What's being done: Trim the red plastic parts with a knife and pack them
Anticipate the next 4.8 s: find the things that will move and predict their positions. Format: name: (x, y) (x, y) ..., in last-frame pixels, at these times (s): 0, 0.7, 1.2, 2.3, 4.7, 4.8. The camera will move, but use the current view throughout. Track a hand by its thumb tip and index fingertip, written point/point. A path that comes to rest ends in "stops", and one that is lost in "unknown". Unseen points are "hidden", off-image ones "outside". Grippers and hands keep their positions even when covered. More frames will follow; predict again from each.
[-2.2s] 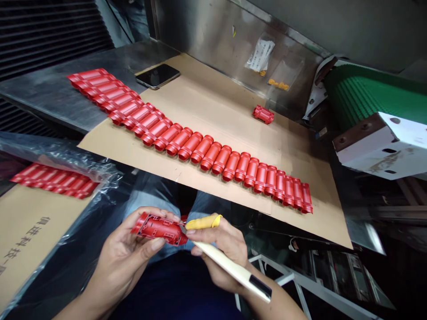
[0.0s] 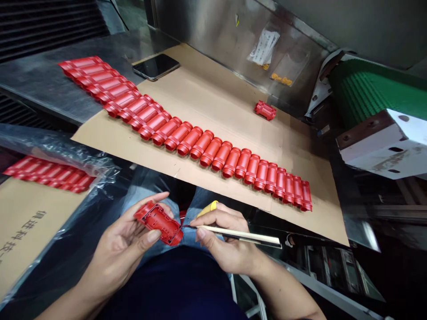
utility knife with cream handle: (234, 234) (220, 251) (228, 269) (222, 279) (341, 219) (387, 258)
red plastic tube part: (159, 223) (160, 225) (157, 226) (155, 234) hidden hidden
red plastic tube part: (264, 112) (264, 112) (264, 112) (264, 112) (297, 107) (299, 109)
left hand: (165, 222)/(164, 194) (169, 227)/(162, 194) (168, 228)/(160, 202) (160, 233)/(162, 219) (287, 111)/(280, 110) (288, 108)/(280, 114)
right hand: (196, 230)/(190, 228) (187, 227)/(182, 230) (196, 246)/(188, 227) (187, 252)/(175, 241) (339, 212)/(327, 206) (369, 234)/(349, 223)

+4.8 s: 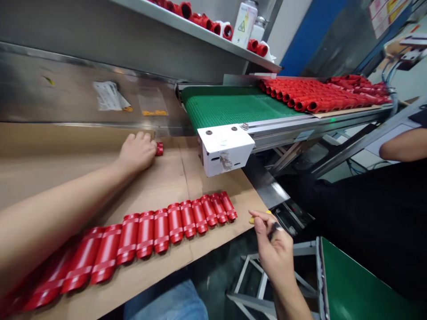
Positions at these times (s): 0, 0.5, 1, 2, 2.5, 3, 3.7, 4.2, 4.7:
utility knife with cream handle: (272, 229) (251, 272) (222, 278) outside outside outside outside outside outside
red plastic tube part: (156, 150) (137, 156) (43, 223) outside outside hidden outside outside outside
left hand: (160, 145)/(156, 154) (161, 155)/(158, 147) (99, 223)/(123, 203) outside outside outside outside outside outside
right hand: (255, 220)/(248, 215) (236, 273)/(210, 280) (169, 300)/(185, 277) outside outside unknown

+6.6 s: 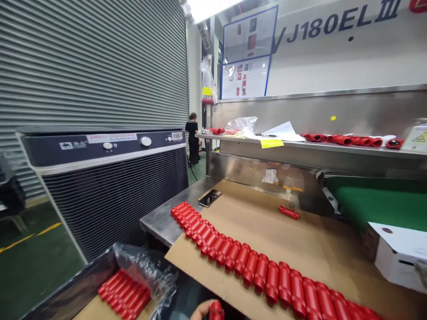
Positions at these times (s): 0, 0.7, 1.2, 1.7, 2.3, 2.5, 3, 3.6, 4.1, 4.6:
red plastic tube part: hidden hidden (216, 314) outside outside outside outside outside stops

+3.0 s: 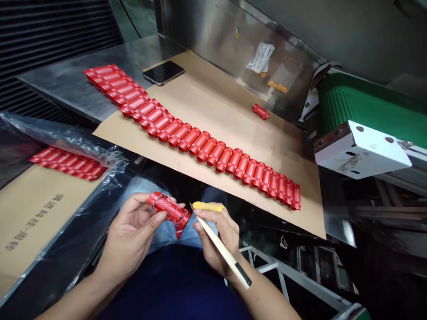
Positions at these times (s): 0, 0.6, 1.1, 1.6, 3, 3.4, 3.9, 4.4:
utility knife with cream handle: (222, 248) (210, 243) (210, 242) (211, 241) (211, 242) (208, 247) (212, 244) (214, 204)
left hand: (167, 209)/(159, 202) (172, 211)/(167, 204) (174, 210)/(169, 205) (172, 210)/(167, 203) (170, 212)/(165, 206) (171, 213)/(165, 207) (170, 212)/(163, 207) (147, 201)/(174, 194)
right hand: (198, 225)/(195, 215) (182, 223)/(179, 210) (183, 219)/(179, 207) (185, 221)/(180, 210) (180, 224)/(177, 211) (181, 224)/(176, 210) (184, 226)/(181, 214) (182, 206)/(188, 213)

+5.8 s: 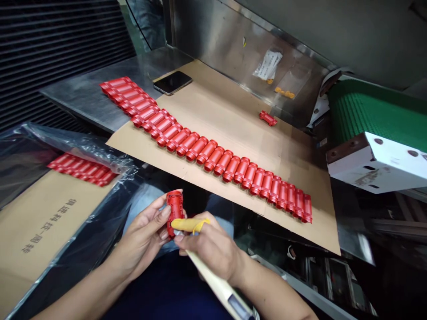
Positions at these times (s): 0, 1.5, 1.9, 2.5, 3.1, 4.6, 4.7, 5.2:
utility knife with cream handle: (215, 282) (215, 271) (216, 270) (218, 267) (225, 270) (237, 238) (227, 263) (216, 272)
red plastic tube part: (175, 213) hidden (179, 228) (175, 215) (177, 216) (172, 212) stops
right hand: (181, 250)/(171, 246) (172, 268)/(169, 247) (176, 260)/(168, 250) (177, 252)/(172, 240) (181, 303)/(175, 288) (204, 222)/(201, 215) (189, 246)/(186, 235) (178, 254)/(175, 243)

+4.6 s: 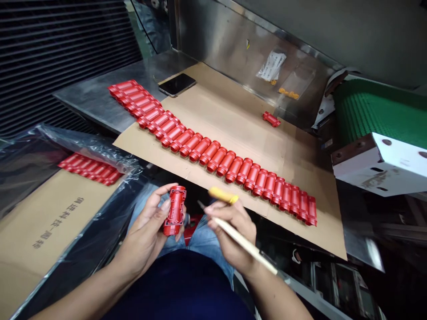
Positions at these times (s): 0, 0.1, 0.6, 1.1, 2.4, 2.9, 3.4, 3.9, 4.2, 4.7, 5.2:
utility knife with cream handle: (239, 238) (229, 263) (218, 271) (235, 272) hidden (227, 259) (227, 257) (233, 252) (223, 266) (243, 247) (232, 256)
left hand: (175, 198)/(177, 187) (175, 198)/(176, 186) (175, 198)/(176, 186) (171, 198)/(174, 188) (166, 197)/(170, 186) (175, 212)/(167, 190) (174, 213)/(166, 191) (172, 210)/(164, 189) (173, 208)/(167, 185) (177, 214)/(166, 186) (172, 214)/(168, 184)
right hand: (206, 222)/(204, 214) (192, 244)/(189, 234) (181, 252)/(178, 241) (198, 240)/(194, 233) unknown

